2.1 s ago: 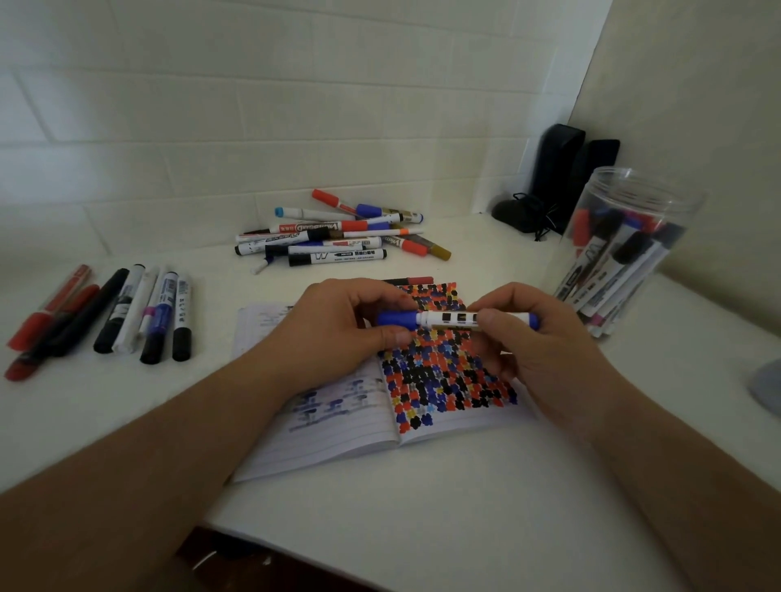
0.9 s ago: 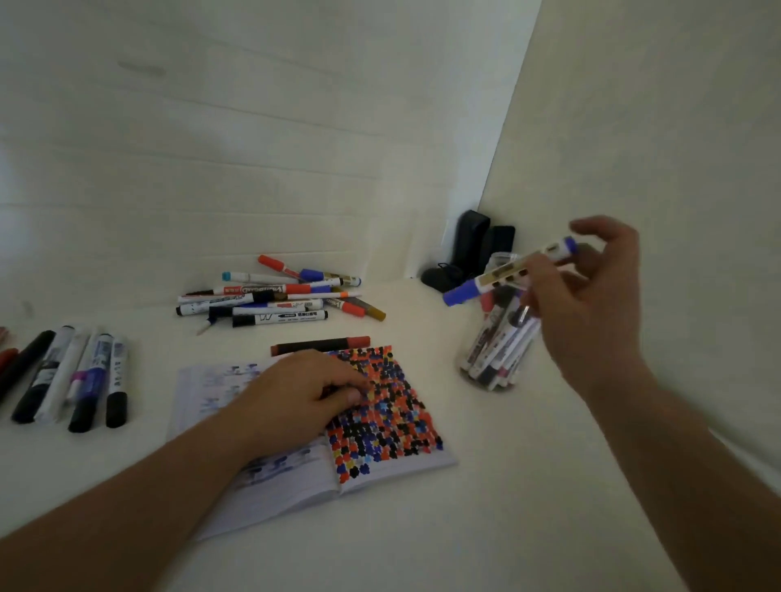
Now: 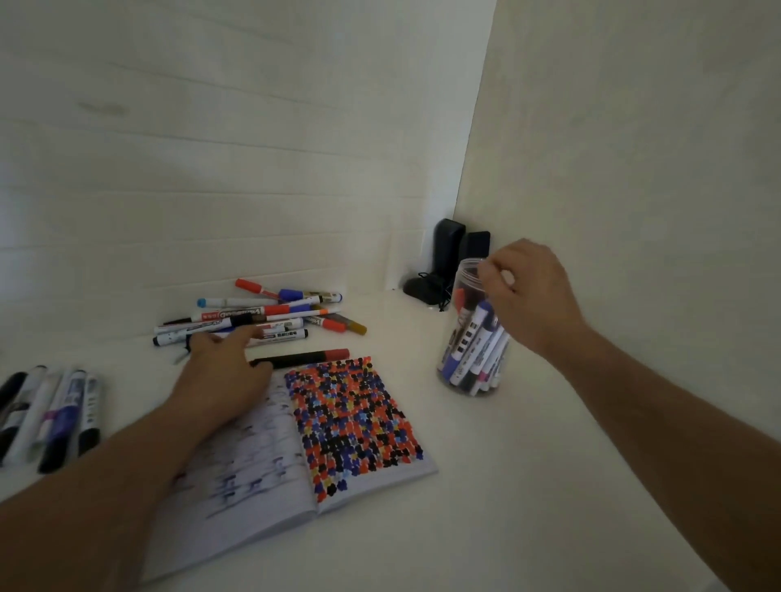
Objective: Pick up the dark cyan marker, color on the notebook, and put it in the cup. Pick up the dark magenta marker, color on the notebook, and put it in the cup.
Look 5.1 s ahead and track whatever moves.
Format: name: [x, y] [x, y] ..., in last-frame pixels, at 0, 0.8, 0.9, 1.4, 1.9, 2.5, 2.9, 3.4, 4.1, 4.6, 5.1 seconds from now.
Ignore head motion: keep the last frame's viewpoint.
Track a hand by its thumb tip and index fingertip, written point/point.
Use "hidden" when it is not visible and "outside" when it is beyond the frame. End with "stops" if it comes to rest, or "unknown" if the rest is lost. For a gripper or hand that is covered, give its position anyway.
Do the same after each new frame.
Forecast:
black marker with red cap: [300, 359] [328, 340] [339, 351] [353, 376] [338, 396] [332, 405] [428, 358] [407, 415] [391, 424] stops
left hand: [271, 362]/[259, 332] [328, 360]/[311, 348] [348, 387]/[327, 370] [314, 368]/[316, 360] [313, 399]/[319, 385] [322, 405]/[323, 402] [323, 415]/[343, 400] [340, 450]/[347, 409] stops
right hand: [488, 261]/[486, 285] [365, 333]/[353, 308] [359, 333]/[347, 308] [354, 383]/[335, 367] [326, 400]/[327, 393] [324, 412]/[334, 404] [439, 349]/[420, 326] [348, 449]/[369, 446] [349, 449]/[373, 452] stops

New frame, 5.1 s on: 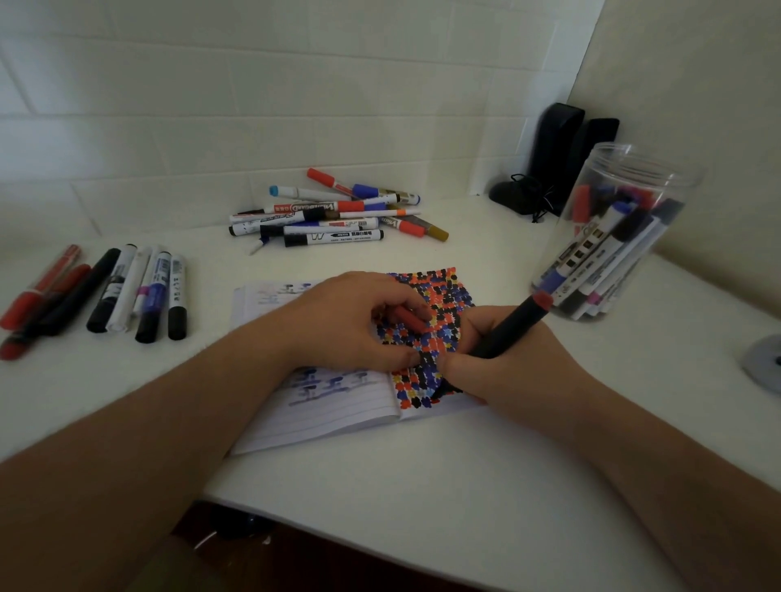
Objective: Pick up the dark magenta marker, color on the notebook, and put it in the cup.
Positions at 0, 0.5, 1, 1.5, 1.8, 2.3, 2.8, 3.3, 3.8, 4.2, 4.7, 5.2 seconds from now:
black marker with red cap: [497, 341] [496, 340] [515, 305] [476, 302] [468, 296] [461, 305] [463, 307] outside [750, 46] [600, 211] [584, 238] [584, 238]
left hand: [423, 358]/[434, 312] [424, 358]/[432, 313] [394, 300]/[418, 293] [398, 292]/[420, 292] [391, 284]/[409, 284] [391, 297]/[404, 291] [406, 313]/[420, 294] [417, 317]/[423, 304] [413, 312]/[419, 304] [414, 310]/[421, 304] [407, 307]/[414, 302] [301, 201]/[305, 177]
right hand: [434, 362]/[467, 367] [439, 362]/[471, 367] [483, 292]/[480, 300] [499, 288]/[448, 289] [496, 288]/[466, 282] [466, 307]/[444, 285] [495, 296]/[490, 288] outside outside [601, 151]/[616, 167] [608, 139]/[612, 136] [436, 249]/[427, 271]

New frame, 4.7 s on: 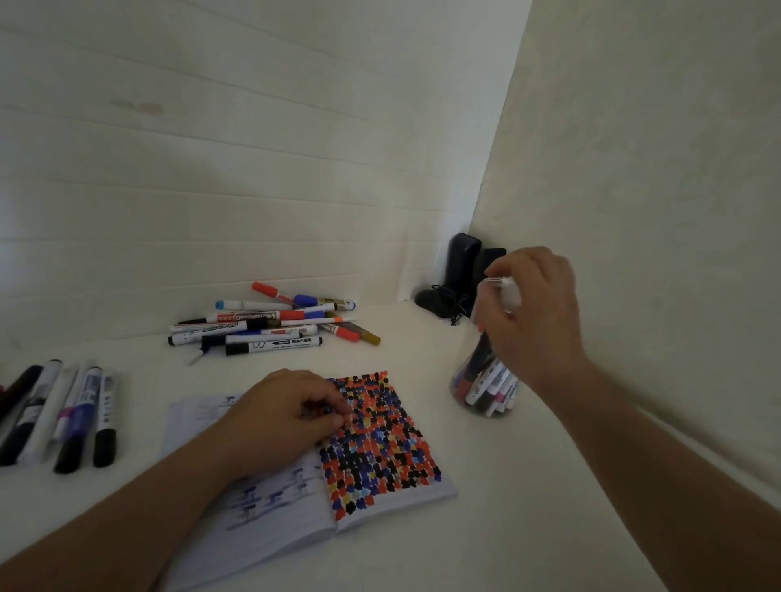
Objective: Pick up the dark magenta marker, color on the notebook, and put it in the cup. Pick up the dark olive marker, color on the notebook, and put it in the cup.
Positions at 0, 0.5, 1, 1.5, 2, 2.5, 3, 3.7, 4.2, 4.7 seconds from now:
white marker with cyan end: [250, 305] [257, 304] [264, 272] [392, 348] [383, 358] [439, 348] [437, 415] [428, 423] stops
left hand: [344, 414]/[350, 409] [248, 315]/[253, 294] [257, 256]/[249, 263] [368, 391]/[368, 383] [363, 378]/[370, 388] [346, 407]/[350, 387] [359, 454]/[354, 437] stops
right hand: [487, 286]/[490, 283] [369, 361]/[362, 379] [369, 361]/[359, 375] [409, 328]/[390, 326] [395, 338]/[382, 346] [407, 345]/[413, 353] [375, 455]/[400, 452] [377, 461]/[408, 458] stops

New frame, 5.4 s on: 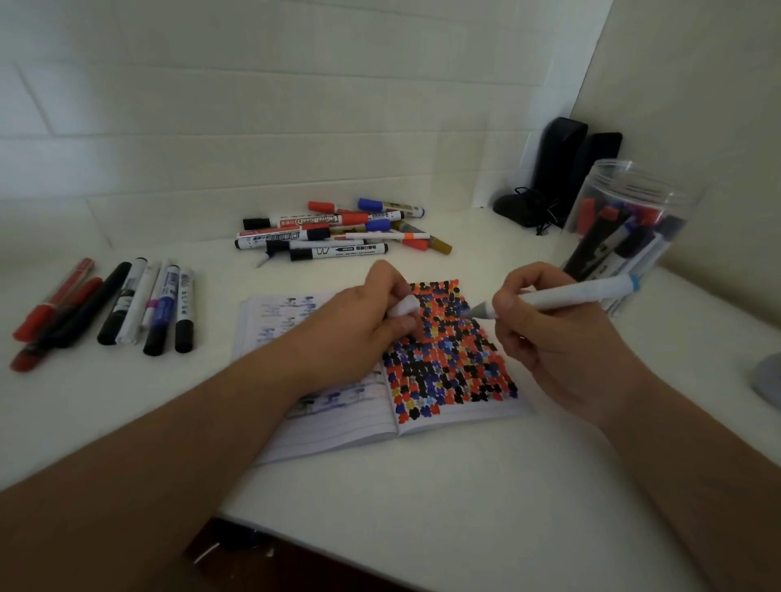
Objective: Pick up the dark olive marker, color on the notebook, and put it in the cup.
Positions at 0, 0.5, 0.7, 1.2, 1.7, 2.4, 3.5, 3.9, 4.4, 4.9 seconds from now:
white marker with cyan end: [555, 297] [503, 312] [484, 311] [473, 299] [410, 264] [190, 337] [204, 308] stops
thin white pen with blue band: hidden hidden hidden hidden hidden hidden [324, 241] [499, 300] [541, 297] [505, 351]
left hand: [418, 310]/[411, 303] [426, 332]/[423, 322] [423, 326]/[428, 316] [408, 313]/[419, 295] [377, 289]/[381, 275] [228, 290]/[223, 291] [296, 252]/[302, 247] [459, 309]/[470, 316] [420, 344]/[430, 325] [430, 387]/[426, 362]
right hand: [495, 292]/[500, 297] [503, 309]/[475, 308] [483, 301]/[477, 310] [473, 291]/[466, 295] [433, 325]/[442, 267] [411, 369]/[396, 342] [435, 326]/[411, 319] [468, 296]/[438, 273] [493, 285]/[482, 307] [453, 376]/[480, 383]

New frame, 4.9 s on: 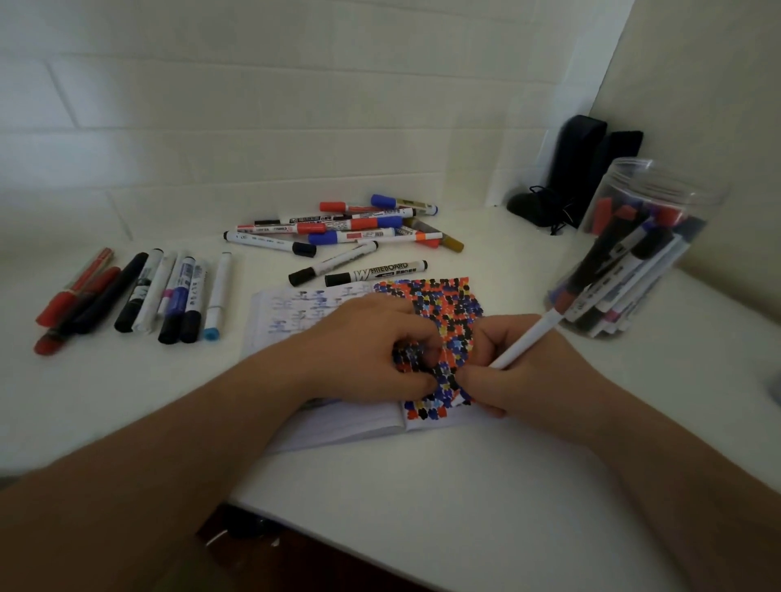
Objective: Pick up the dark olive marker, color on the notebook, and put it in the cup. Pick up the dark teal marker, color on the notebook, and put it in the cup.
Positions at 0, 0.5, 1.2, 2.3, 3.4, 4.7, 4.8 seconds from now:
thin white pen with blue band: [515, 350] [512, 354] [515, 350] [529, 312] [470, 327] [736, 143] [685, 184]
left hand: [438, 383]/[435, 358] [437, 384]/[437, 359] [437, 383]/[435, 357] [408, 326]/[425, 271] [405, 335]/[436, 277] [416, 315]/[433, 291] [416, 317]/[436, 290]
right hand: [462, 374]/[489, 381] [458, 375]/[487, 380] [462, 373]/[487, 379] [495, 295]/[492, 310] [479, 311]/[464, 327] [770, 90]/[759, 40] [693, 147]/[715, 90]

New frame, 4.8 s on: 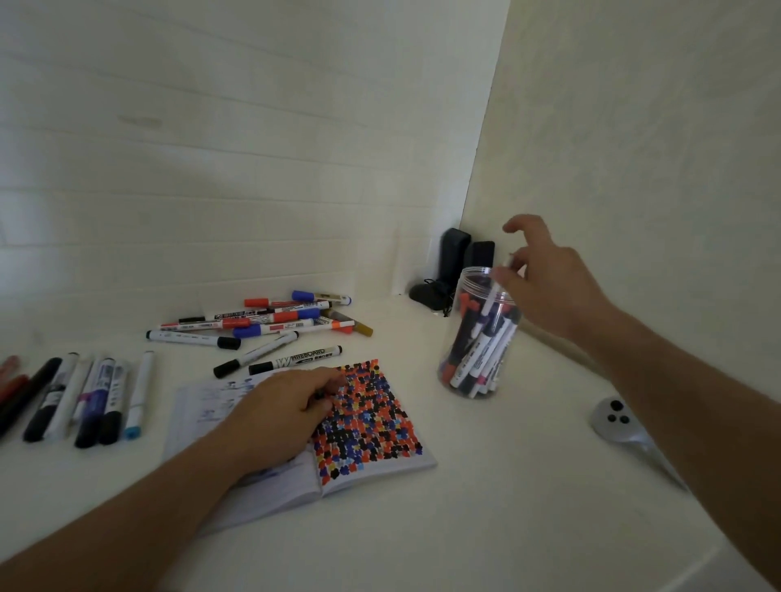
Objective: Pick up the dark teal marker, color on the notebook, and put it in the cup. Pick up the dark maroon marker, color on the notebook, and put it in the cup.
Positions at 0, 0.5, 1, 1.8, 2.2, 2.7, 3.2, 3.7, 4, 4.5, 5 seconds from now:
whiteboard marker with black cap: [256, 353] [256, 353] [262, 349] [355, 386] [390, 376] [436, 363] [429, 400] [413, 410] stops
left hand: [330, 395]/[346, 371] [328, 396]/[347, 388] [243, 364]/[238, 346] [341, 379]/[343, 381] [334, 392]/[331, 401] [345, 403]/[353, 400] [358, 440]/[361, 411] stops
right hand: [497, 267]/[501, 235] [477, 281]/[481, 313] [337, 390]/[328, 380] [347, 397]/[341, 374] [332, 406]/[344, 403] [446, 354]/[427, 342] [379, 433]/[396, 425] [378, 430]/[395, 435] stops

